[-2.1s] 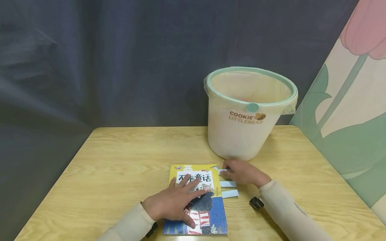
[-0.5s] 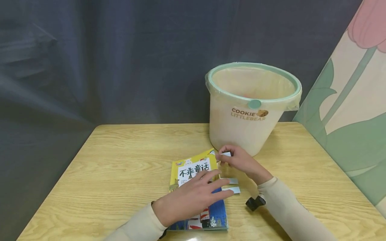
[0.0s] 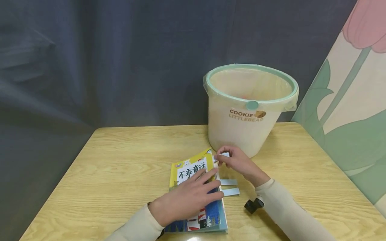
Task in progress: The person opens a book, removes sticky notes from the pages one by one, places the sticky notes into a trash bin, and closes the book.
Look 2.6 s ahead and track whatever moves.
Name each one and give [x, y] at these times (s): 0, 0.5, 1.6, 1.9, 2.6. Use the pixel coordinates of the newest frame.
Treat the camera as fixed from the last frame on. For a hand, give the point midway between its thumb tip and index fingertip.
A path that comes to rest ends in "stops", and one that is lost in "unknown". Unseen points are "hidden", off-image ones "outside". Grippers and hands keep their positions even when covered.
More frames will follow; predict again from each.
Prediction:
children's picture book: [196, 193] [196, 192] [195, 194] [190, 194] [175, 194]
left hand: [217, 199] [220, 208] [205, 186] [183, 173] [161, 190]

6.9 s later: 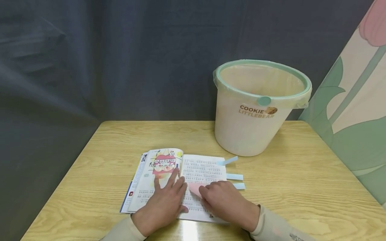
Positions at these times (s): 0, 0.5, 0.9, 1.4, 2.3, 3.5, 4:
pink square sticky note: [197, 189] [200, 188] [204, 185] [207, 181] [221, 165] [255, 130] [276, 87]
right hand: [210, 198] [214, 192] [219, 187] [223, 182] [232, 167] [269, 133] [303, 90]

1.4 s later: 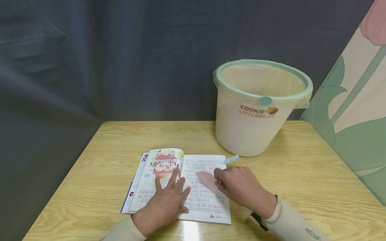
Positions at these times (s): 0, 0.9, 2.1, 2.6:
pink square sticky note: [207, 181] [221, 166] [256, 130] [276, 87]
right hand: [223, 183] [232, 167] [269, 133] [304, 90]

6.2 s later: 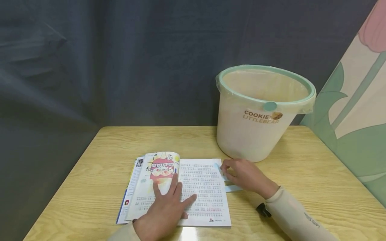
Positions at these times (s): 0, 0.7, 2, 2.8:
light blue sticky tab: [220, 171] [224, 160] [253, 107] [269, 94]
right hand: [229, 174] [235, 160] [271, 110] [295, 87]

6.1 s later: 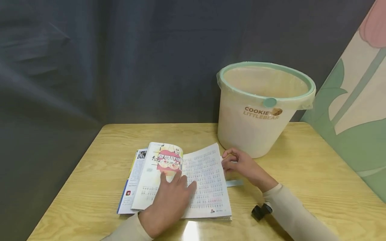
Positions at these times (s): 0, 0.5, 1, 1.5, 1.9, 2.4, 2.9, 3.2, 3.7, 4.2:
light blue sticky tab: [224, 161] [219, 159] [214, 165] [228, 160] [228, 164] [227, 169] [227, 171] [230, 172] [235, 174] [235, 174]
left hand: [194, 190] [202, 180] [200, 185] [167, 177] [167, 183] [188, 199] [192, 196] [194, 194] stops
right hand: [227, 162] [217, 161] [211, 165] [227, 160] [228, 163] [229, 168] [228, 172] [215, 177] [207, 195] [212, 185]

